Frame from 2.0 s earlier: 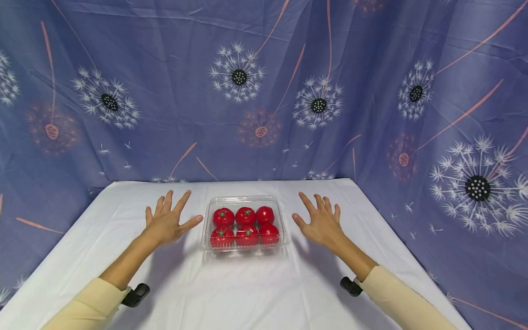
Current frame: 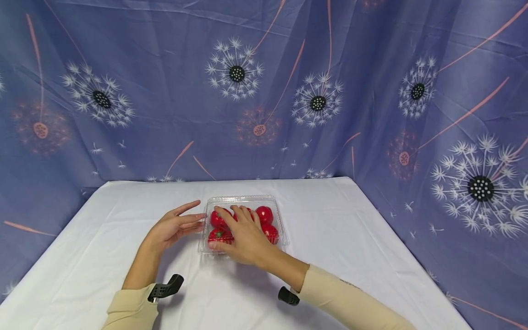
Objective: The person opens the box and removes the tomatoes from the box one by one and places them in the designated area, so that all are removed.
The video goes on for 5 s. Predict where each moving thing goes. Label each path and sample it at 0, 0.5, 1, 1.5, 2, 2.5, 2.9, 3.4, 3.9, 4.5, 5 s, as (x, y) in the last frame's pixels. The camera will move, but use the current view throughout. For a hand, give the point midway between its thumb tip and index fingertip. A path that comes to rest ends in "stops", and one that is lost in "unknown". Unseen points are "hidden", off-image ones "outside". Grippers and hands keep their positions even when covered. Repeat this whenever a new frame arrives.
right hand: (210, 228) (205, 235) stops

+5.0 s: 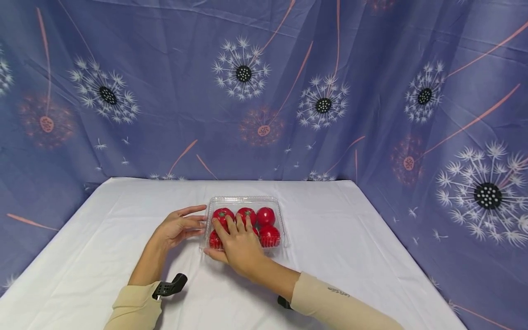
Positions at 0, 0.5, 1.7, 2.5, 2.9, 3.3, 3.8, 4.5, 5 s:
clear plastic clamshell box lid: (245, 220) (245, 218) (244, 201) (244, 185) (245, 179) (244, 176) (245, 172) (245, 177) (244, 187)
right hand: (208, 237) (213, 236) (263, 209) (280, 184) (284, 176) (283, 182) (278, 188) (278, 190) (277, 196)

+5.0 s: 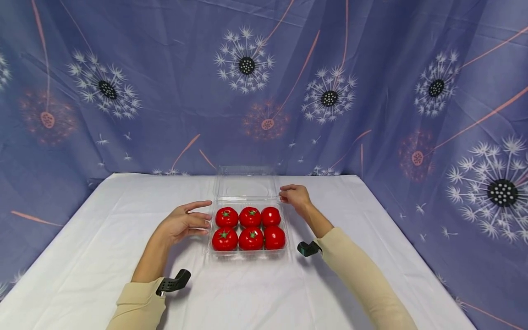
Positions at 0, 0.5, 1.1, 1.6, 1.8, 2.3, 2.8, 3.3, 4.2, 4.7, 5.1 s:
right hand: (281, 192) (281, 193) (283, 187) (264, 188) (250, 194) (227, 207) (222, 212) stops

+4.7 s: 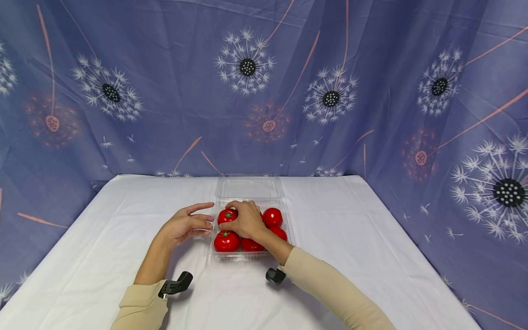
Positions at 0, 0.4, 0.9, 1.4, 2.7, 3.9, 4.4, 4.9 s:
red tomato: (229, 219) (229, 216) (231, 209) (244, 198) (292, 191) (308, 200) stops
right hand: (221, 218) (221, 215) (224, 207) (238, 195) (288, 188) (306, 196) stops

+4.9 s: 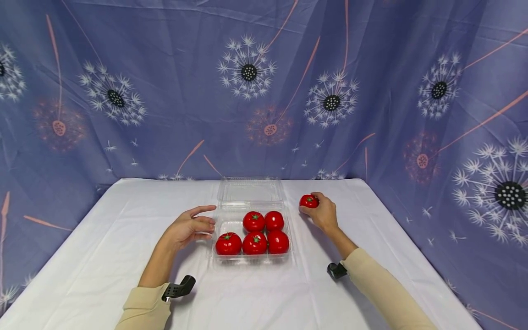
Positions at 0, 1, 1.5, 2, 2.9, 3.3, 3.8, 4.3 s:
right hand: (308, 201) (309, 198) (301, 189) (279, 193) (244, 214) (242, 215) (248, 216) (247, 219)

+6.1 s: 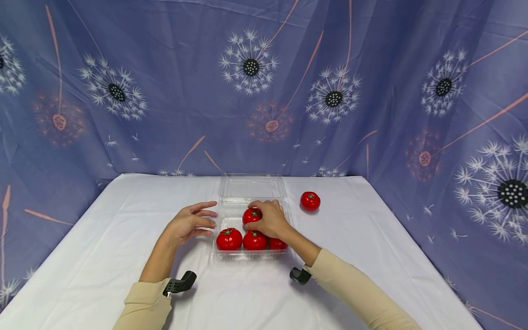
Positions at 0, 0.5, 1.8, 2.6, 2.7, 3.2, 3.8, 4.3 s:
red tomato: (252, 217) (251, 218) (253, 208) (265, 200) (267, 200) (274, 199) (294, 196) (313, 194)
right hand: (246, 219) (244, 219) (248, 208) (261, 199) (262, 199) (270, 197) (290, 194) (312, 191)

